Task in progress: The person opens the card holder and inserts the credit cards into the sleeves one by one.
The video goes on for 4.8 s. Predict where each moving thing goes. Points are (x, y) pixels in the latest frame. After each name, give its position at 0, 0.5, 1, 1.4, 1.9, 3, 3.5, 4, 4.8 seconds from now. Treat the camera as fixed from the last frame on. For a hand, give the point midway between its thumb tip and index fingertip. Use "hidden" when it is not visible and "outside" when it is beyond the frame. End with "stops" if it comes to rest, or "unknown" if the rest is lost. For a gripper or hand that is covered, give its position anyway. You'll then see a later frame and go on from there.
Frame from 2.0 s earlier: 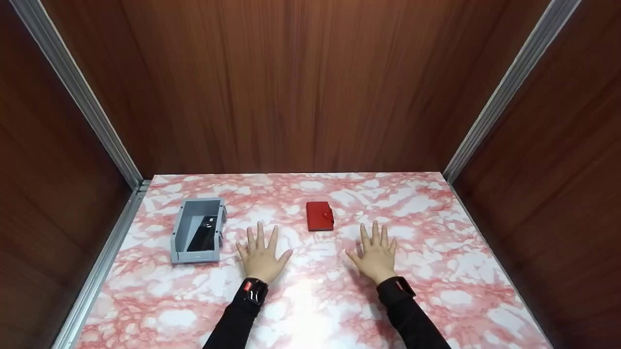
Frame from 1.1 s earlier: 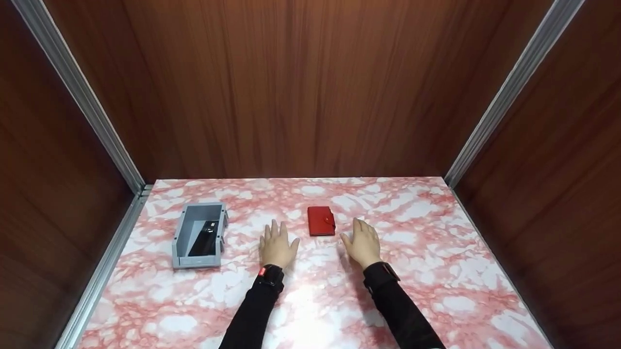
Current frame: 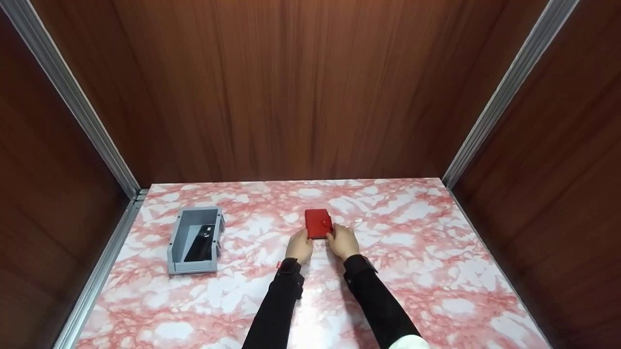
red card holder: (318, 224) (319, 224) (317, 230) (314, 231) (313, 239) (311, 257) (311, 263) (311, 269) (312, 270)
left hand: (314, 231) (316, 229) (311, 230) (309, 231) (307, 241) (305, 260) (306, 267) (306, 273) (306, 275)
right hand: (335, 227) (334, 225) (335, 229) (333, 229) (331, 238) (330, 257) (331, 263) (332, 269) (333, 260)

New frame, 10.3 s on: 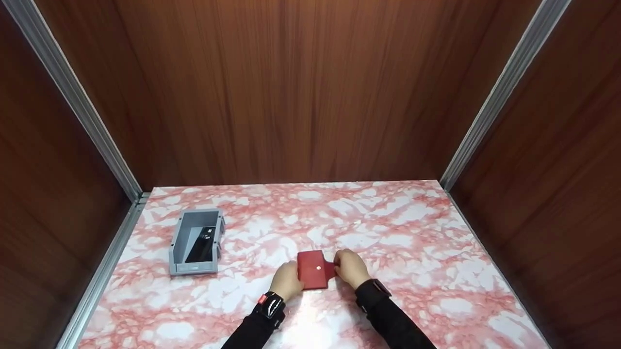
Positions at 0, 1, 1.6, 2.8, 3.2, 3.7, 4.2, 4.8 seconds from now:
red card holder: (312, 269) (314, 267) (314, 267) (313, 270) (309, 270) (305, 270) (301, 271) (299, 271)
left hand: (305, 274) (326, 265) (326, 268) (311, 266) (300, 264) (289, 266) (283, 270) (279, 274)

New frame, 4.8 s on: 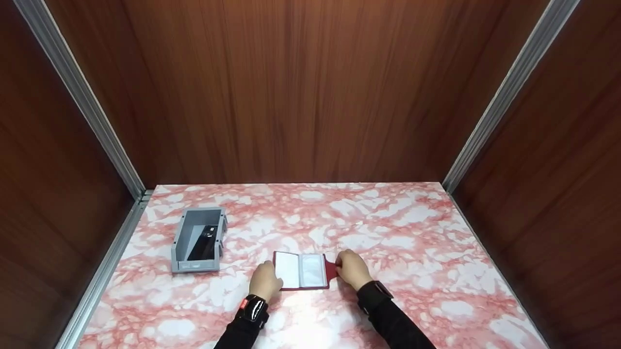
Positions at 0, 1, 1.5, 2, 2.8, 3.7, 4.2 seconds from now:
right hand: (343, 265) (343, 264) (337, 261) (329, 256) (323, 256) (323, 260) (321, 261)

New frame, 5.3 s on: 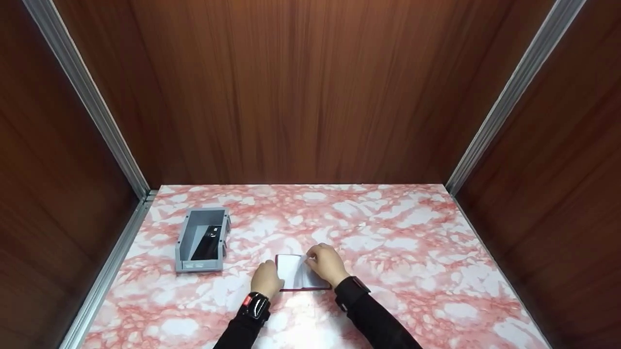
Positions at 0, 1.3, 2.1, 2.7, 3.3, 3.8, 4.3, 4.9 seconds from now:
left hand: (283, 273) (281, 274) (286, 269) (280, 275) (280, 275) (279, 275) (279, 275) (264, 250)
right hand: (312, 255) (303, 258) (304, 259) (303, 258) (304, 260) (305, 273) stops

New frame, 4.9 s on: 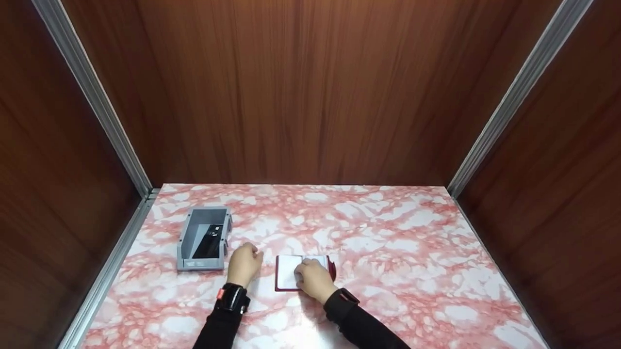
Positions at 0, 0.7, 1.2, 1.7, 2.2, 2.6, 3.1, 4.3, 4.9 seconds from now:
black credit card: (206, 247) hidden hidden hidden hidden (213, 241) (213, 240) (212, 239) (208, 228)
left hand: (265, 250) (218, 227) (212, 237) (211, 242) (213, 244) (215, 243) (217, 241) (211, 237) (204, 222)

